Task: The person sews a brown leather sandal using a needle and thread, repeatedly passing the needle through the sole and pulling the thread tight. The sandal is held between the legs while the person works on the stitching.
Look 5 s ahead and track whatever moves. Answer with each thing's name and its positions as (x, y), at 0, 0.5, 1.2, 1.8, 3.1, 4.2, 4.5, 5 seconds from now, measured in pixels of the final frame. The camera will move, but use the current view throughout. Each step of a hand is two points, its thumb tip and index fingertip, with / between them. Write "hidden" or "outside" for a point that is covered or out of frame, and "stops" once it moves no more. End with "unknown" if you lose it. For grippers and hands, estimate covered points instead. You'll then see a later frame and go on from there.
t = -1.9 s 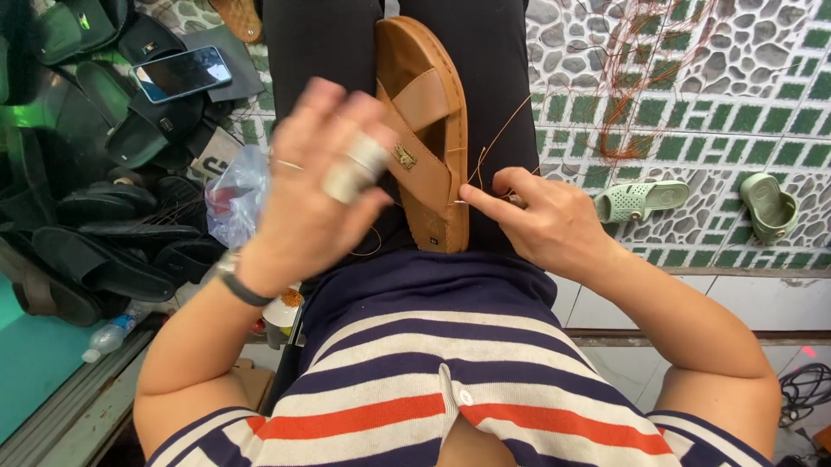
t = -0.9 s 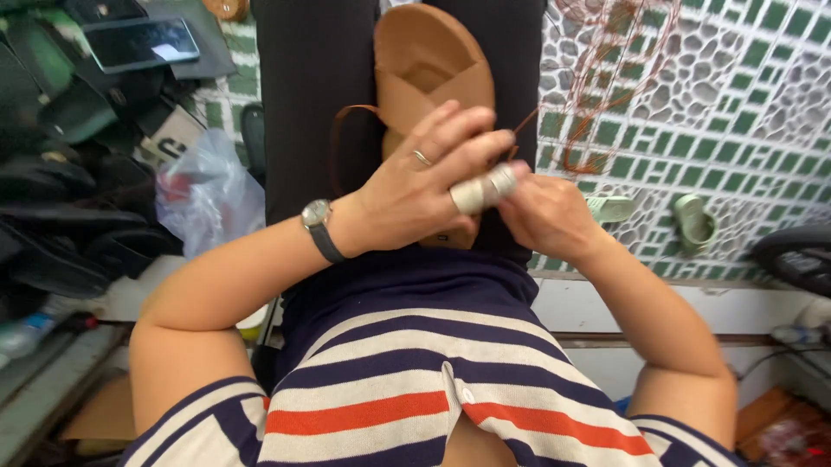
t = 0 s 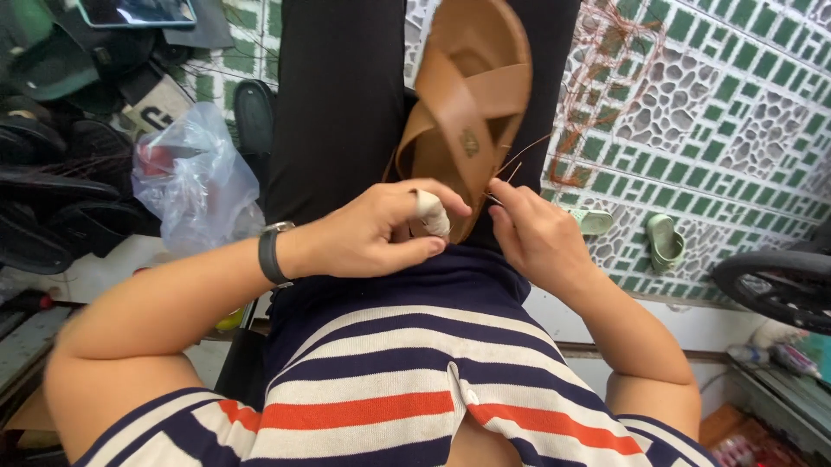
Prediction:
wooden-handled sewing awl needle: (500, 201) (496, 187) (515, 200) (509, 195) (737, 146) (529, 180) (587, 207) hidden
orange-brown stitching thread: (514, 162) (511, 151) (498, 177) (504, 173) (503, 174) (511, 172) (511, 172) (365, 148)
left hand: (443, 240)/(442, 240) (455, 205)/(448, 173) (436, 190)/(437, 191) (447, 183)/(446, 186) (220, 85)/(232, 31) (473, 212)/(471, 111) (482, 209)/(487, 106) (273, 99)/(269, 62)
right hand: (496, 211)/(490, 186) (502, 197)/(487, 178) (517, 218)/(513, 238) (528, 198)/(510, 198) (710, 147)/(718, 128) (517, 180)/(490, 165) (499, 190)/(485, 169) (492, 187)/(489, 172)

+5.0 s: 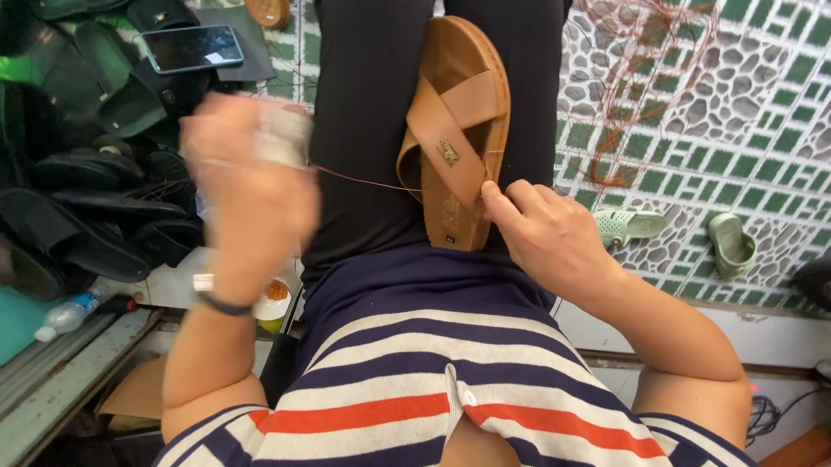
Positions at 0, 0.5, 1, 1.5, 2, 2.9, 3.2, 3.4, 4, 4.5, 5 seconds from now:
wooden-handled sewing awl needle: hidden hidden hidden (493, 200) (491, 199) (505, 188) (510, 184) (549, 202) (536, 197) (618, 218) (589, 212)
orange-brown stitching thread: (366, 182) (310, 246) (516, 203) (521, 199) (520, 194) (512, 195) (540, 149) (544, 158) (333, 231) stops
left hand: (286, 144)/(279, 115) (439, 215)/(450, 205) (457, 217)/(456, 189) (462, 214)/(459, 185) (464, 213)/(457, 199) (265, 136)/(264, 110) (423, 187)/(394, 186) (423, 181)/(446, 213) (465, 240)/(505, 154) (491, 227)/(513, 140) (448, 193)/(441, 120)
right hand: (494, 208)/(491, 193) (498, 209)/(488, 192) (647, 189)/(624, 159) (521, 215)/(492, 195) (514, 216)/(492, 195) (819, 233)/(791, 247) (506, 199)/(507, 154) (513, 192)/(490, 166) (535, 191)/(498, 182) (518, 197)/(500, 182) (499, 205)/(497, 196)

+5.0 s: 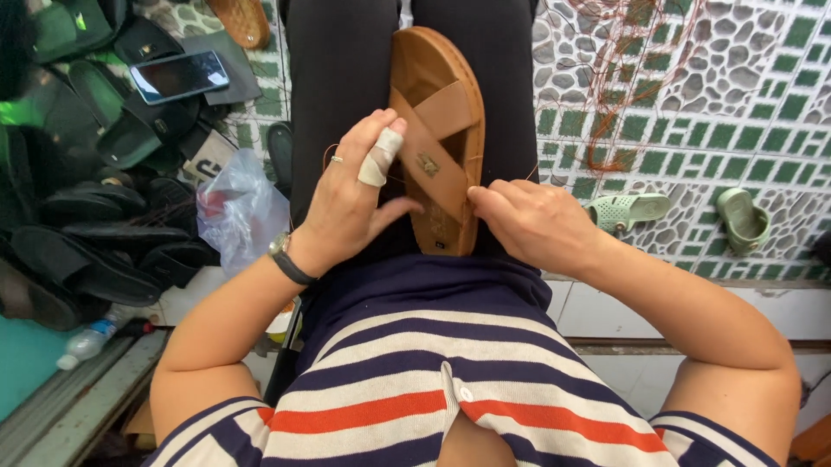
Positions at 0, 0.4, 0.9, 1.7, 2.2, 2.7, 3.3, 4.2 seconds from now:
brown leather cross-strap sandal: (439, 140) (485, 135) (483, 133) (497, 121) (507, 126) (447, 151) (443, 149) (427, 158)
wooden-handled sewing awl needle: (572, 209) (552, 206) (529, 201) hidden hidden (495, 216) (476, 212) hidden
orange-brown stitching thread: (530, 173) (530, 173) (530, 173) (530, 173) (530, 173) (334, 156) (314, 258) hidden
left hand: (429, 201)/(410, 132) (469, 211)/(485, 186) (500, 228)/(483, 176) (496, 218)/(486, 168) (485, 235)/(467, 226) (407, 202)/(415, 201) (449, 226)/(435, 214) (409, 225)/(414, 224)
right hand: (482, 209)/(479, 200) (535, 194)/(543, 177) (524, 206)/(520, 187) (530, 202)/(522, 182) (551, 198)/(558, 204) (498, 221)/(490, 197) (488, 217)/(471, 200) (499, 256)/(498, 259)

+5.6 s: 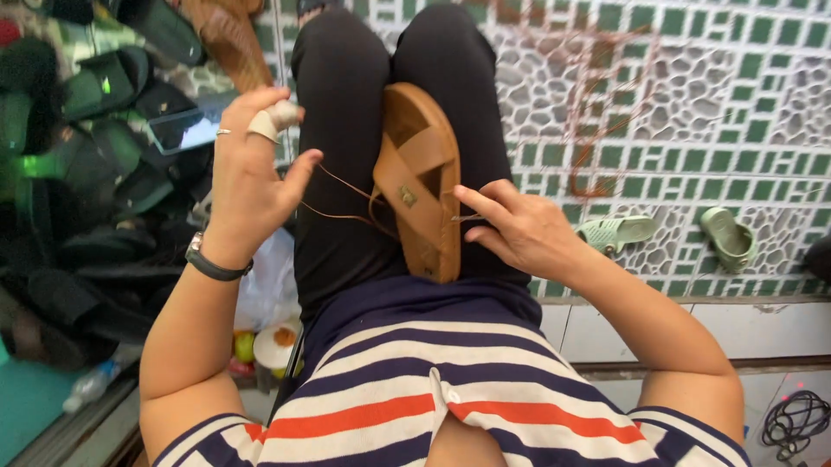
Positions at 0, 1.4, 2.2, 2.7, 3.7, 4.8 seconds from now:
brown leather cross-strap sandal: (421, 182) (423, 173) (422, 176) (420, 178) (420, 167) (496, 152)
wooden-handled sewing awl needle: (478, 219) hidden (469, 238) (478, 228) (496, 210) hidden
orange-brown stitching thread: (344, 201) hidden (510, 209) (485, 213) (340, 170) (340, 170)
left hand: (335, 157)/(315, 138) (415, 239)/(418, 223) (411, 255)/(420, 236) (218, 220)/(210, 192) (443, 255)/(449, 197) (435, 219)/(428, 211)
right hand: (472, 230)/(454, 194) (468, 221)/(458, 214) (467, 234)/(468, 225) unknown

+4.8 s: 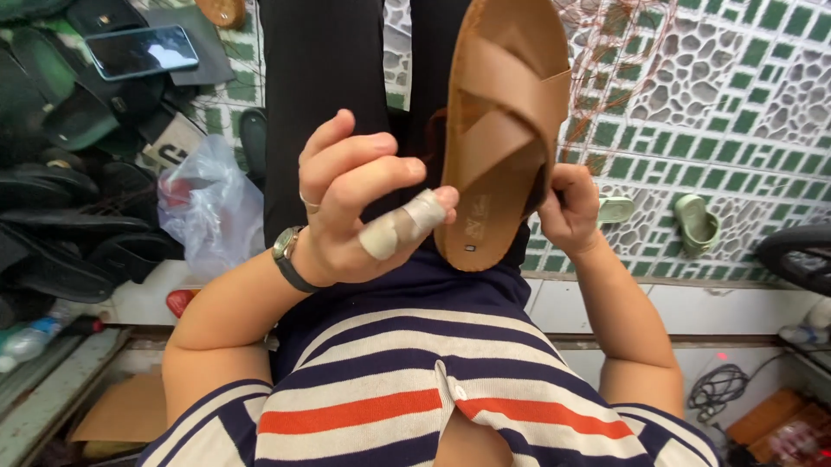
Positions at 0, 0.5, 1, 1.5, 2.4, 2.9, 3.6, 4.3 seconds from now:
brown leather cross-strap sandal: (503, 130) (499, 129) (445, 158) (428, 148) (423, 150) (423, 151) (424, 146) (424, 141)
orange-brown stitching thread: (362, 144) (362, 144) (362, 144) (362, 144) (340, 214) (280, 238) (510, 175) (479, 194)
left hand: (460, 209)/(456, 200) (538, 187)/(538, 172) (430, 208)/(446, 193) (395, 178)/(412, 165) (247, 186)/(258, 143) (408, 230)/(429, 218) (432, 207)/(429, 195) (416, 211)/(413, 210)
right hand: (543, 186)/(544, 198) (544, 197)/(548, 192) (487, 209)/(476, 195) (477, 190)/(477, 180) (472, 197)/(476, 189) (473, 195)/(463, 173) (554, 199)/(507, 175) (486, 218)/(473, 201)

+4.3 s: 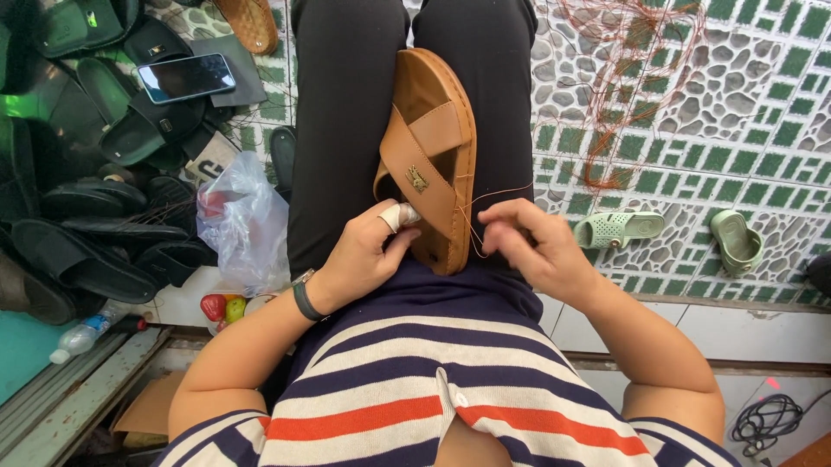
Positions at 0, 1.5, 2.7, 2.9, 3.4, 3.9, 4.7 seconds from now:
wooden-handled sewing awl needle: hidden (756, 117) (509, 200) (594, 217) hidden hidden (517, 230)
orange-brown stitching thread: (478, 214) (489, 195) (305, 173) (305, 173) (344, 221) (328, 227) (482, 218)
left hand: (422, 228)/(419, 227) (251, 208)/(267, 186) (439, 244)/(439, 157) (456, 241)/(453, 143) (408, 263)/(416, 253) (444, 213)/(431, 191) (394, 224)/(386, 219)
right hand: (490, 235)/(478, 218) (727, 98)/(720, 99) (498, 207)/(461, 192) (497, 209)/(463, 193) (478, 205)/(462, 191) (479, 208)/(471, 197) (508, 225)/(504, 226)

